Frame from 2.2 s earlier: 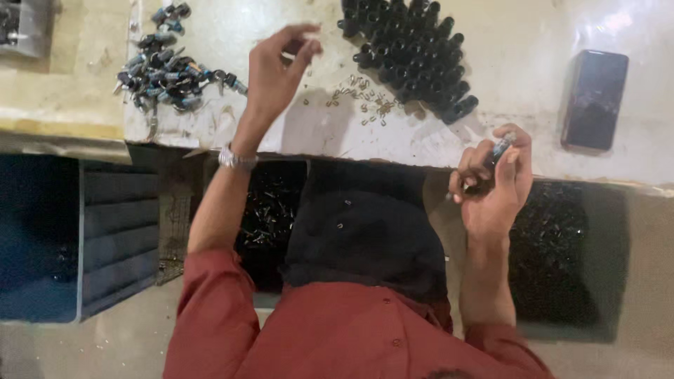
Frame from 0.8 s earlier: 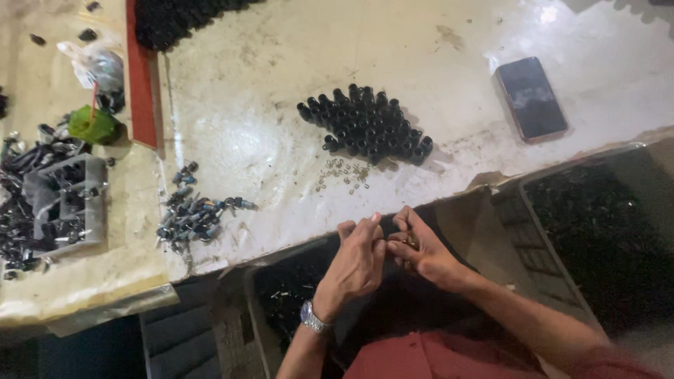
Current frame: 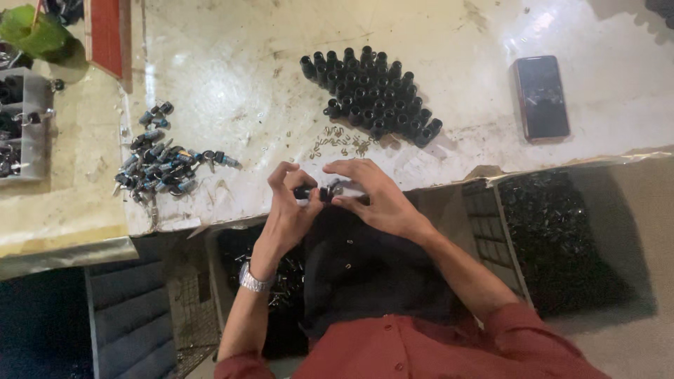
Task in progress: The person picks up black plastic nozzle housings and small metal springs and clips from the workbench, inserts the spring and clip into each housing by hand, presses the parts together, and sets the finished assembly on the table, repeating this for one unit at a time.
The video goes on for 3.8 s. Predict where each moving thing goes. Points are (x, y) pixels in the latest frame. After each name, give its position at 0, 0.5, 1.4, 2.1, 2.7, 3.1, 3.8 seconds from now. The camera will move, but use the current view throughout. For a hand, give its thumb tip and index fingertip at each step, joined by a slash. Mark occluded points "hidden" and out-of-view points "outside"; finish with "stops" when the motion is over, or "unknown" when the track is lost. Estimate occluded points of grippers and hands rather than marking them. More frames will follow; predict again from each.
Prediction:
lock cylinder with keys: (335, 192) (336, 193) (381, 186) (405, 174) (382, 212) (368, 236) (303, 183)
black plastic housing: (305, 193) (316, 187) (292, 149) (300, 153) stops
left hand: (316, 190)/(297, 169) (321, 180)/(326, 178) (313, 138)/(313, 123) (366, 170)/(367, 148) (367, 233)/(382, 201) (362, 234)/(347, 201) (254, 185)/(260, 175)
right hand: (337, 201)/(331, 172) (336, 198)/(340, 202) (393, 180)/(390, 205) (415, 175)/(409, 196) (397, 238)/(392, 227) (376, 234)/(374, 253) (346, 183)/(339, 174)

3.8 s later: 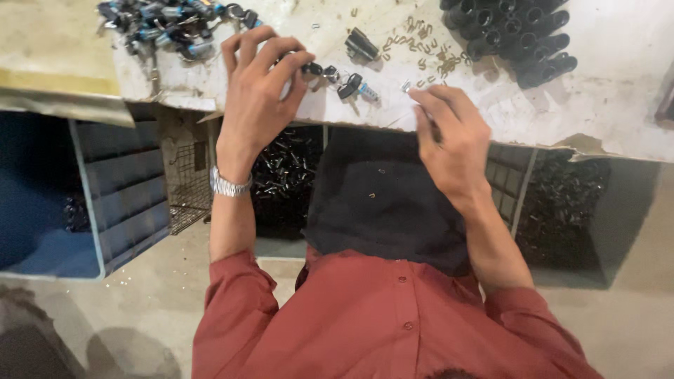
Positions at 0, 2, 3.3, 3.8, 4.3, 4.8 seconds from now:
lock cylinder with keys: (353, 88) (353, 88) (426, 143) (434, 137) (439, 151) (512, 159)
left hand: (293, 75)/(306, 63) (298, 71)/(315, 59) (428, 153)/(432, 128) (435, 156)/(442, 133) (429, 178)/(458, 153) outside
right hand: (417, 108)/(413, 94) (649, 188)/(672, 202) (451, 151)/(451, 143) (448, 149)/(455, 142) (453, 159)/(450, 144) (540, 163)/(527, 147)

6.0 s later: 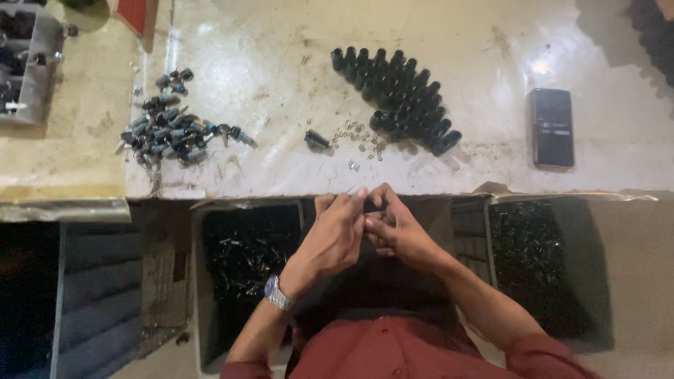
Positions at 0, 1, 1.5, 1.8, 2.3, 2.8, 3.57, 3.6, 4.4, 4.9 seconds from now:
black plastic housing: (317, 140) (321, 171) (329, 168) (333, 168) (315, 150) (306, 147) stops
lock cylinder with keys: (237, 135) (237, 135) (237, 135) (237, 135) (237, 135) (250, 138) (302, 173) (302, 173) (315, 179) (306, 183)
small silver metal clip: (353, 165) (343, 165) (337, 165) (331, 164) hidden hidden hidden hidden hidden hidden
left hand: (357, 220)/(360, 185) (336, 176)/(327, 144) (336, 173)/(319, 160) (330, 176)/(319, 159) (320, 165)/(303, 144) (246, 146)/(243, 138) (303, 183)/(296, 166) (305, 183)/(297, 166) (318, 188)/(313, 175) (311, 190)/(305, 174)
right hand: (363, 218)/(367, 209) (368, 173)/(363, 163) (341, 164)/(347, 161) (329, 163)/(335, 160) (338, 170)/(329, 144) (360, 160)/(358, 152) (339, 171)/(340, 140) (340, 172)/(341, 143) (344, 169)/(338, 147) (366, 192)/(358, 180)

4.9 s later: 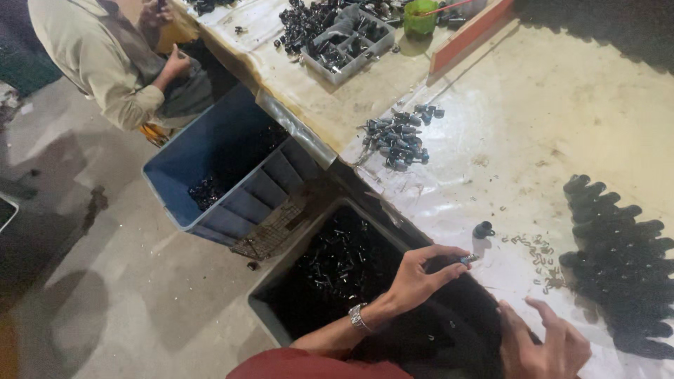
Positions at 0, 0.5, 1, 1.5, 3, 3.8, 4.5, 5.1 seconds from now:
black plastic housing: (483, 230) (483, 230) (483, 230) (483, 230) (465, 306) (407, 300) hidden hidden
lock cylinder with keys: (463, 261) (490, 301) (517, 313) (514, 323) (522, 346) (427, 324) hidden hidden
left hand: (463, 270)/(468, 254) (488, 312)/(498, 293) (497, 323)/(511, 308) (491, 327)/(508, 319) (495, 316)/(469, 293) (417, 306)/(431, 301) (584, 277)/(577, 264) (532, 352)/(530, 347)
right hand: (506, 319)/(508, 302) (523, 318)/(526, 319) (525, 322)/(532, 320) (515, 343)/(520, 342) (532, 362)/(528, 344) (482, 342)/(495, 331) outside outside

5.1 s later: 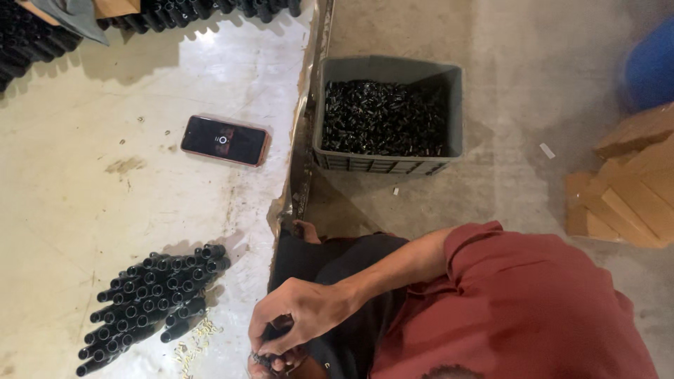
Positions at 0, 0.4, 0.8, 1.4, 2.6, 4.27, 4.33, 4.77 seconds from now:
lock cylinder with keys: (266, 361) (261, 345) (255, 329) (247, 307) hidden hidden hidden hidden
black plastic housing: hidden hidden hidden (151, 340) (255, 339) hidden hidden hidden
right hand: (268, 353)/(261, 345) (279, 329)/(259, 315) (290, 307)/(280, 305) (256, 299)/(239, 295) (264, 341)/(251, 338) (213, 352)/(210, 356) (213, 353)/(210, 356) (218, 357)/(206, 358)

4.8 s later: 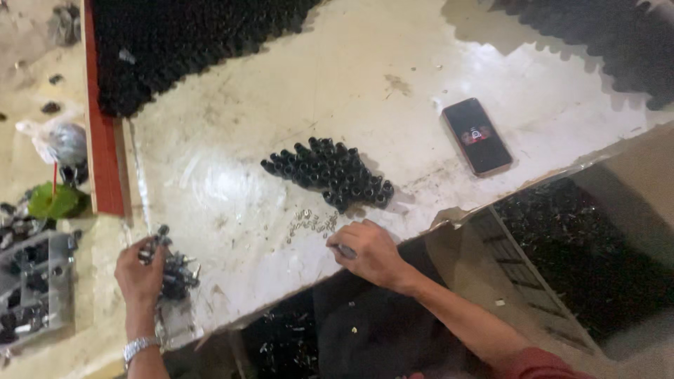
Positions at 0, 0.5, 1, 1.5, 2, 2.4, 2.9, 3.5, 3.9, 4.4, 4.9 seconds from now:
lock cylinder with keys: (148, 251) (233, 267) (329, 287) (334, 299) (377, 270) (357, 266) (347, 291) hidden hidden hidden hidden
black plastic housing: hidden hidden hidden hidden (249, 183) (314, 262) (331, 288) hidden hidden hidden hidden
lock cylinder with keys: hidden hidden hidden hidden hidden hidden hidden hidden hidden (210, 258) (331, 285)
left hand: (165, 236)/(153, 227) (141, 264)/(146, 265) (318, 286)/(331, 291) (334, 304)/(331, 301) (267, 176)/(256, 162) (317, 252)/(313, 239) (337, 296)/(338, 267) (289, 361)/(292, 332) (191, 278)/(182, 257) (220, 267)/(219, 263) (326, 289)/(335, 281)
right hand: (336, 252)/(332, 244) (331, 254)/(326, 245) (334, 287)/(335, 280) (340, 301)/(336, 289) (377, 266)/(371, 268) (368, 270)/(363, 263) (357, 294)/(354, 285) (336, 282)/(335, 252) (358, 279)/(355, 276) (353, 273)/(342, 267) (332, 282)/(333, 280)

